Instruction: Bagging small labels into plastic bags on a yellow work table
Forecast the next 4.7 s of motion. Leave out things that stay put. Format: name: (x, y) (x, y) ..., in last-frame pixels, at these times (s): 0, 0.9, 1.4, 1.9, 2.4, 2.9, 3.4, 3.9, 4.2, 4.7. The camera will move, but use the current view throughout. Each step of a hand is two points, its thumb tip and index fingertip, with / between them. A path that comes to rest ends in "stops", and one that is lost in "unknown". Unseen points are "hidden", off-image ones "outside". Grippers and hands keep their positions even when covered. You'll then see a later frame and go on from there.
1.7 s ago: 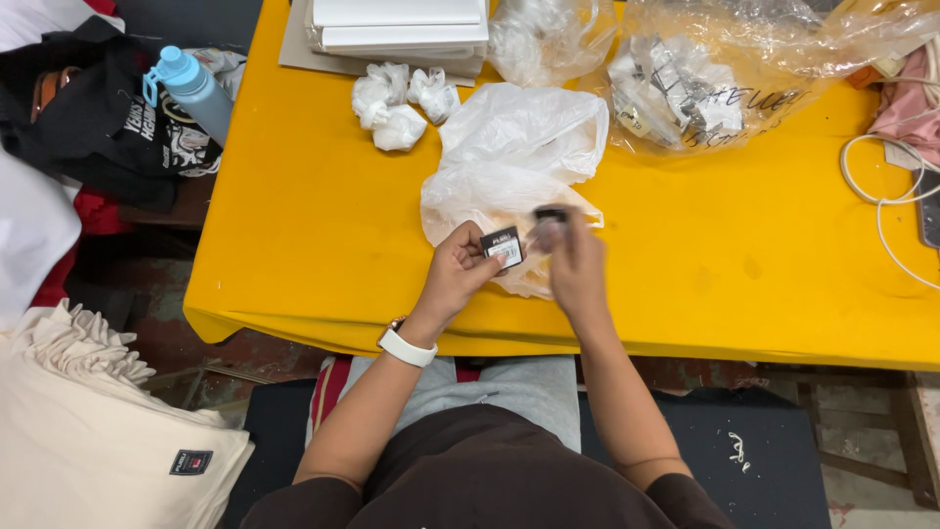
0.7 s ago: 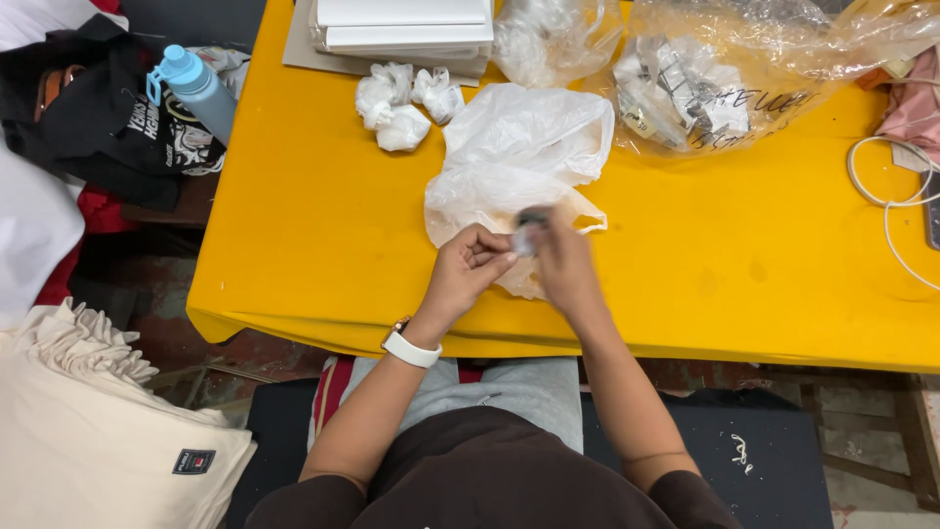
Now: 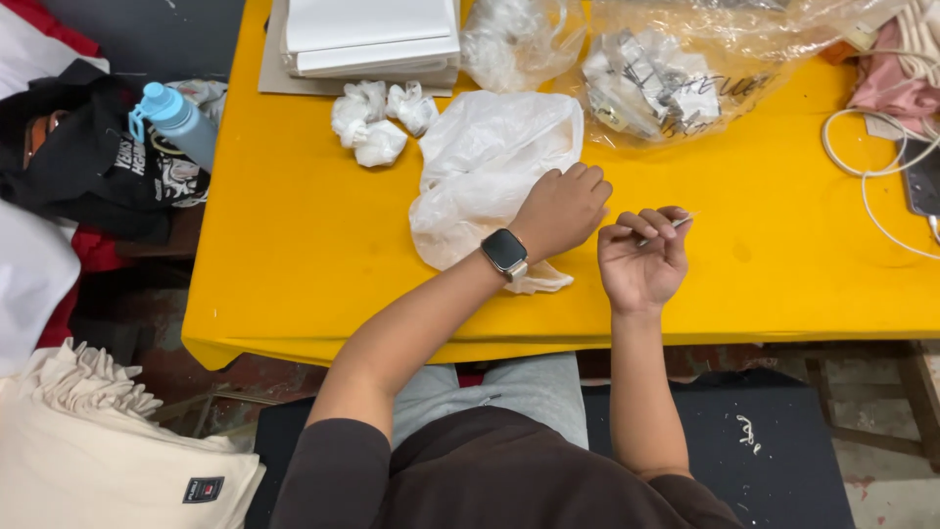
stack of small black-and-white labels: (668, 229) (623, 230) (537, 225) (520, 250) (490, 294) hidden hidden hidden hidden hidden
small white plastic bag: (467, 228) (543, 208) (473, 245) (466, 254) (475, 287) (493, 273) (549, 283) (566, 258) (545, 287) (499, 258)
left hand: (596, 213)/(597, 193) (548, 251)/(550, 255) (442, 250)/(439, 255) (537, 308)/(534, 315) (407, 277)/(402, 285) (494, 328)/(464, 233) (505, 306)/(499, 291) (488, 316)/(502, 302) (497, 314)/(498, 297) (494, 241)/(482, 235)
right hand: (687, 223)/(683, 215) (612, 232)/(608, 214) (537, 229)/(542, 215) (502, 275)/(498, 265) (529, 379)/(520, 304) (493, 277)/(490, 238) (505, 295)/(506, 251) (542, 252)/(523, 264) (545, 276)/(544, 273) (480, 280)/(485, 273)

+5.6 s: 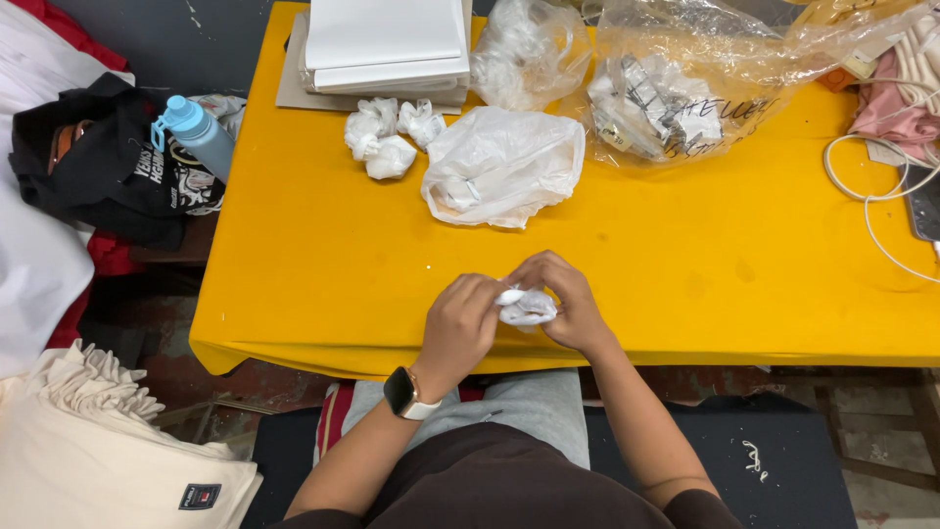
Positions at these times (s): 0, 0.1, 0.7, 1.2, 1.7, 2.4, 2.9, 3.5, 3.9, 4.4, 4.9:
small white plastic bag: (526, 306) (524, 305) (502, 297) (512, 247) hidden hidden hidden hidden hidden hidden hidden
larger white plastic bag: (502, 166) (502, 166) (502, 166) (502, 166) (505, 152) (487, 159) (508, 135) (518, 162) (509, 241) (583, 292) (537, 340)
bunch of small tied white bundles: (391, 135) (391, 135) (391, 135) (391, 135) (407, 126) (503, 132) hidden hidden hidden hidden hidden
left hand: (494, 298)/(507, 295) (494, 298)/(507, 295) (486, 294)/(489, 280) (487, 232)/(493, 205) (443, 140)/(423, 116) (509, 154)/(495, 133) (481, 138)/(449, 77) (508, 216)/(452, 104) (500, 235)/(495, 194) (540, 300)/(540, 265) (517, 352)/(527, 325)
right hand: (510, 305)/(517, 293) (523, 301)/(520, 285) (514, 294)/(521, 283) (511, 255)/(514, 235) (501, 170)/(500, 141) (553, 190)/(534, 161) (524, 185)/(550, 120) (514, 164)/(522, 135) (475, 296)/(508, 195) (544, 303)/(550, 238) (550, 360)/(546, 347)

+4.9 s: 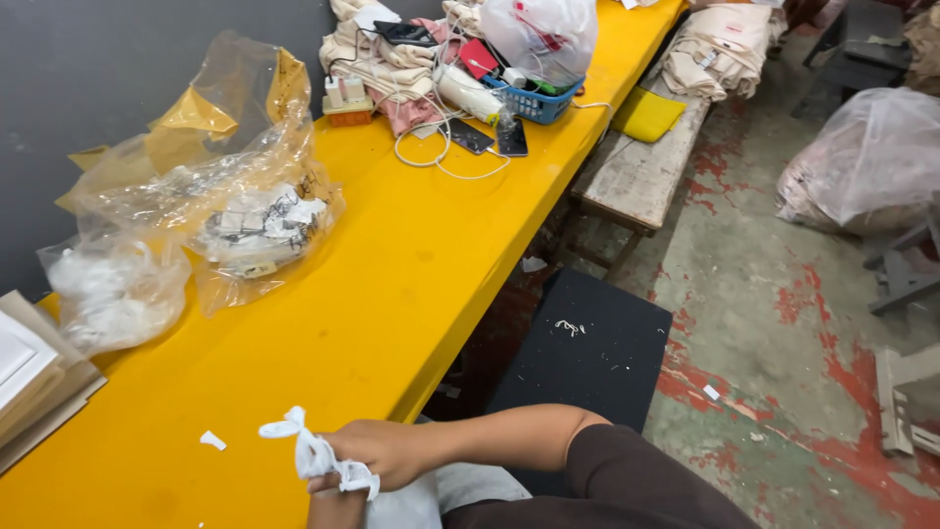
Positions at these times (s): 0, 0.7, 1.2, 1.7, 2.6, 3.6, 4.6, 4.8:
larger white plastic bag: (335, 467) (360, 438) (329, 352) (288, 384) (203, 344) (85, 342) (179, 393) (192, 387)
left hand: (372, 472)/(359, 445) (381, 457)/(378, 432) (317, 359)/(306, 362) (286, 384)/(278, 395) (223, 356)/(223, 347) (101, 329)/(95, 332) (179, 379)/(166, 385) (212, 376)/(194, 377)
right hand: (311, 491)/(314, 480) (460, 387)/(448, 410) (342, 395)/(335, 383) (326, 389)/(317, 389) (240, 351)/(224, 342) (119, 320)/(113, 311) (195, 369)/(183, 361) (206, 369)/(196, 357)

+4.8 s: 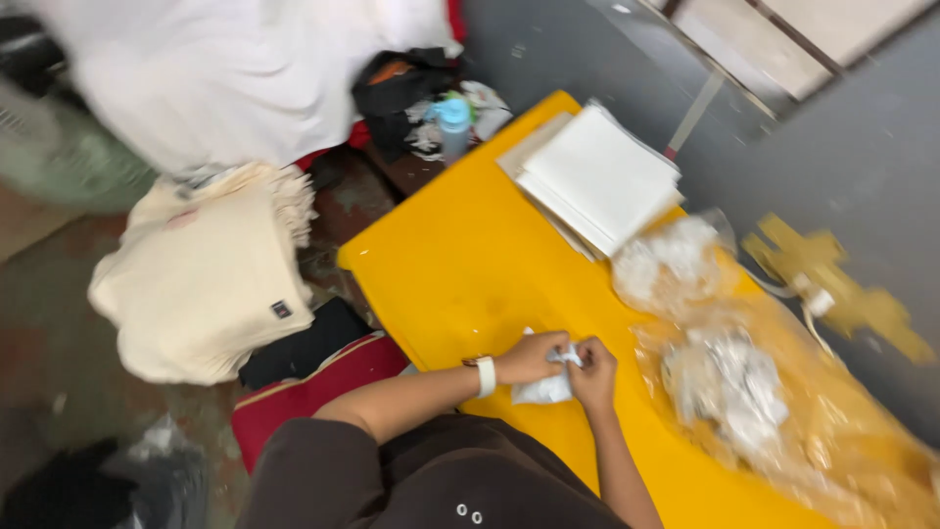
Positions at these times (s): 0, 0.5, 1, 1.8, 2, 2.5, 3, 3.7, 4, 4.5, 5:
larger white plastic bag: (545, 378) (588, 370) (838, 455) hidden hidden hidden hidden hidden hidden hidden hidden
large clear bag of labels with handwriting: (749, 397) (749, 397) (770, 409) (785, 395) (900, 437) (908, 429) stops
small clear bag of white pieces: (671, 266) (671, 266) (671, 266) (671, 266) (671, 266) (680, 272) (652, 311) (673, 413) (619, 442) (562, 400) (584, 400)
left hand: (561, 367)/(565, 353) (579, 365)/(609, 344) (800, 428)/(826, 459) (799, 471)/(851, 450) (706, 395)/(730, 372) (656, 308)/(652, 299) (631, 271)/(626, 276) (696, 509)/(725, 479) (614, 420)/(633, 377) (560, 427)/(595, 399) (547, 388)/(554, 386)
right hand: (571, 356)/(580, 355) (621, 421)/(622, 398) (767, 507)/(764, 510) (819, 421)/(832, 417) (914, 451)/(920, 441) (907, 480)/outside (731, 295)/(735, 290) (632, 417)/(702, 371) (604, 416)/(637, 382) (545, 374)/(608, 371) (591, 421)/(614, 408)

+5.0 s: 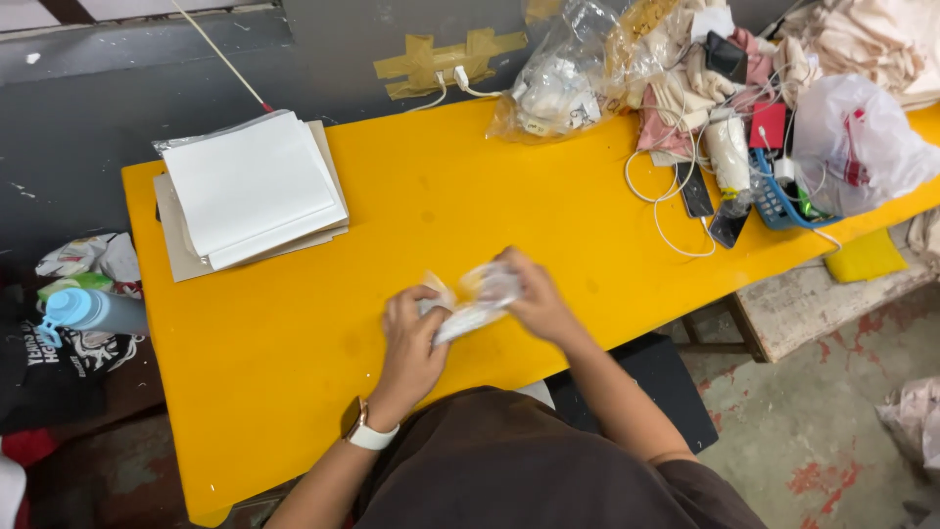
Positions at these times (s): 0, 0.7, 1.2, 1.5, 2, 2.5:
small clear bag of white pieces: (473, 301) (458, 297) (490, 288) (506, 284) (592, 246) (669, 211)
left hand: (450, 333)/(451, 326) (452, 276)/(451, 270) (480, 268)/(485, 267) (497, 274)/(500, 271) (588, 251)/(581, 239) (656, 201)/(647, 187)
right hand: (492, 305)/(488, 280) (483, 286)/(469, 280) (502, 275)/(494, 266) (516, 273)/(508, 261) (583, 246)/(582, 233) (656, 193)/(659, 184)

